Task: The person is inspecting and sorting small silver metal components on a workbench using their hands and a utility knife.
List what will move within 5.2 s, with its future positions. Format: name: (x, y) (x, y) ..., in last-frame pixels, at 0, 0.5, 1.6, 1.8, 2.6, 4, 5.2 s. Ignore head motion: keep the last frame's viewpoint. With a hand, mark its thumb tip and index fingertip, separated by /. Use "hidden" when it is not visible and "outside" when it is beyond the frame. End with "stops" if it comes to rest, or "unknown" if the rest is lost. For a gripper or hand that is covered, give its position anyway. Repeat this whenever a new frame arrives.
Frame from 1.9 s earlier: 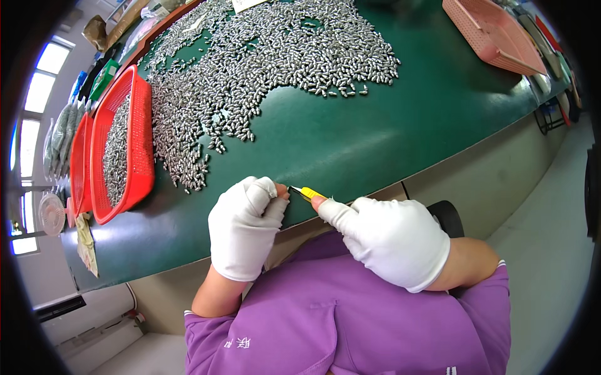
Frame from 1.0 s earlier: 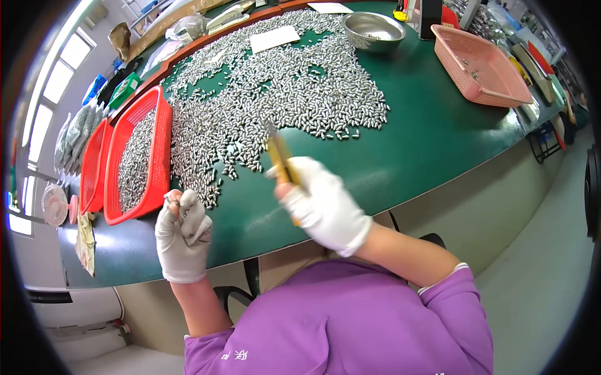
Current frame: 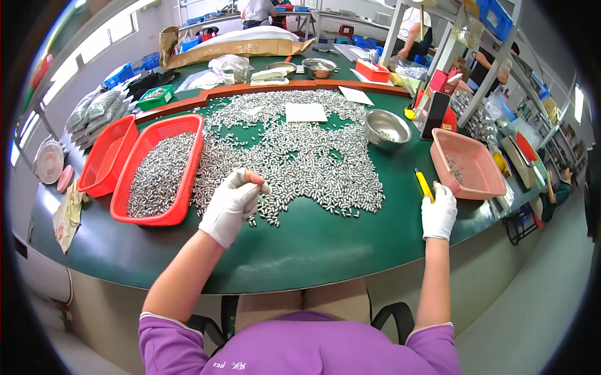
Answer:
yellow utility knife: (424, 186) (424, 188) (424, 188) (424, 188) (424, 188) (418, 216) (325, 262)
small silver metal component: hidden hidden hidden hidden (275, 216) (295, 259) (299, 261)
left hand: (256, 186)/(257, 181) (252, 182)/(253, 176) (249, 193)/(259, 191) (256, 200)/(260, 199) (272, 218)/(272, 217) (289, 265)/(290, 257) (291, 262)/(289, 262)
right hand: (429, 197)/(437, 183) (442, 183)/(447, 177) (294, 209)/(296, 205) (292, 213)/(295, 208) (277, 218)/(278, 207) (423, 233)/(416, 224) (341, 291)/(328, 263)

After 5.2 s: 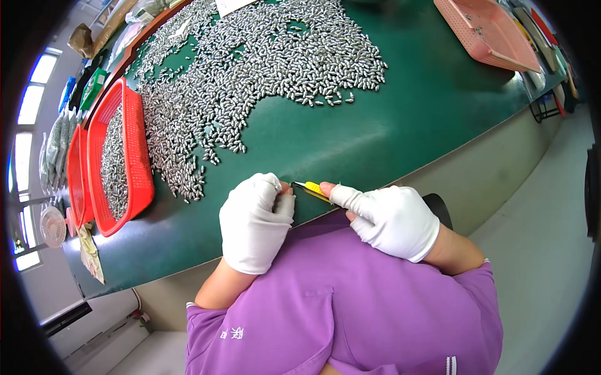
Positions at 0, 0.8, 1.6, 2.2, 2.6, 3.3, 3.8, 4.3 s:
yellow utility knife: (317, 191) (431, 66) (422, 71) stops
left hand: (281, 190)/(278, 193) (254, 183)/(247, 180) (267, 179)/(272, 174) (282, 179)/(282, 182) (269, 172)/(284, 182) (269, 175)/(281, 179) (272, 179)/(279, 174) (269, 175)/(279, 178)
right hand: (354, 213)/(326, 182) (439, 102)/(435, 68) (300, 153)/(299, 147) (290, 183)/(282, 171) (294, 175)/(284, 166) (322, 110)/(320, 108) (326, 114)/(323, 108) (289, 169)/(282, 160)

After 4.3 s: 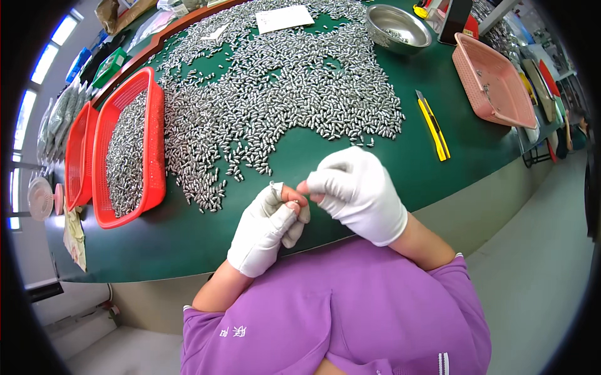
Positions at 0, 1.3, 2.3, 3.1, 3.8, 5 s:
yellow utility knife: (433, 127) (433, 127) (433, 127) (433, 127) (451, 119) (324, 230)
left hand: (294, 200)/(300, 203) (297, 203)/(301, 195) (292, 196)/(295, 201) (128, 157)/(132, 159) (286, 211)/(282, 214) (291, 217)/(286, 218)
right hand: (312, 198)/(309, 190) (336, 162)/(335, 159) (303, 209)/(304, 200) (437, 121)/(449, 103) (449, 128)/(442, 123) (348, 249)/(328, 224)

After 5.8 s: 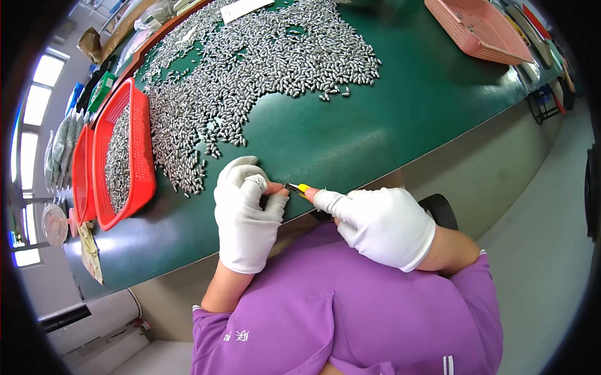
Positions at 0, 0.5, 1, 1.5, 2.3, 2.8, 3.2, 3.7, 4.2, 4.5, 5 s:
yellow utility knife: (303, 191) (335, 139) (380, 84) (409, 51) stops
left hand: (281, 192)/(270, 194) (269, 186)/(264, 184) (205, 108)/(210, 106) (207, 119)/(217, 113) (235, 134)/(241, 132) (225, 132)/(236, 132) (214, 128)/(225, 129) (213, 128)/(221, 129) (215, 126)/(223, 129) (212, 126)/(220, 129) (203, 122)/(212, 128)
right hand: (343, 216)/(313, 187) (374, 166)/(346, 131) (363, 66)/(356, 52) (269, 101)/(271, 96) (244, 139)/(240, 127) (248, 133)/(233, 125) (251, 102)/(241, 95) (266, 104)/(262, 97) (264, 99)/(264, 93) (264, 55)/(270, 52) (277, 63)/(278, 58)

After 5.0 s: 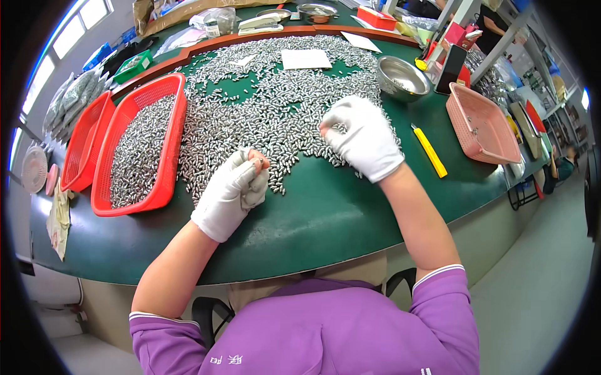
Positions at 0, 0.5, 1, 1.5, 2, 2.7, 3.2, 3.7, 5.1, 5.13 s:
yellow utility knife: (429, 152) (429, 152) (429, 152) (429, 152) (429, 152) (429, 152) (429, 152) (429, 152) (323, 254) (323, 255)
left hand: (260, 159)/(261, 166) (265, 162)/(268, 167) (263, 159)/(264, 167) (262, 158)/(263, 165) (264, 161)/(267, 166) (263, 160)/(266, 167) (263, 158)/(265, 166) (261, 157)/(261, 162) (280, 248)/(284, 243) (280, 248)/(284, 243)
right hand: (328, 129)/(330, 126) (300, 158)/(307, 154) (342, 108)/(346, 106) (328, 138)/(320, 138) (315, 155)/(308, 154) (318, 147)/(315, 152) (318, 137)/(319, 137) (337, 106)/(349, 109) (348, 284)/(330, 253) (348, 284)/(330, 254)

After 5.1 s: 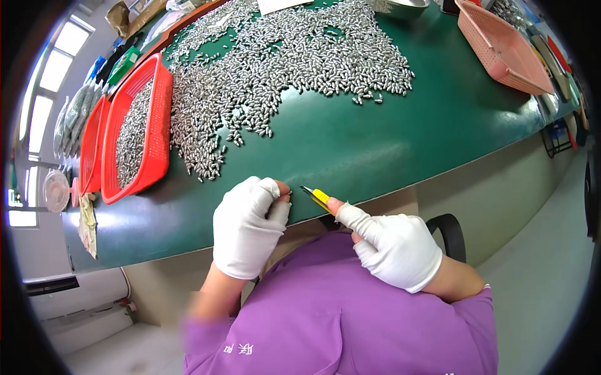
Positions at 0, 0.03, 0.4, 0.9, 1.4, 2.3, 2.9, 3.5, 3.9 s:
yellow utility knife: (322, 200) (322, 200) (314, 201) (309, 198) (370, 103) (415, 75) (410, 77) (349, 85) (346, 90)
small silver metal component: (290, 192) (290, 193) (288, 192) (288, 192) (234, 171) hidden hidden hidden hidden
left hand: (280, 198)/(280, 191) (279, 198)/(280, 192) (276, 197)/(276, 197) (276, 196)/(274, 196) (227, 174)/(236, 163) (253, 132)/(251, 121) (279, 158)/(272, 143) (279, 154)/(271, 143) (284, 130)/(283, 121)
right hand: (362, 234)/(334, 198) (362, 235)/(333, 199) (352, 237)/(325, 202) (354, 237)/(321, 198) (386, 141)/(372, 94) (419, 107)/(418, 65) (421, 111)/(415, 69) (353, 117)/(356, 68) (359, 131)/(355, 78)

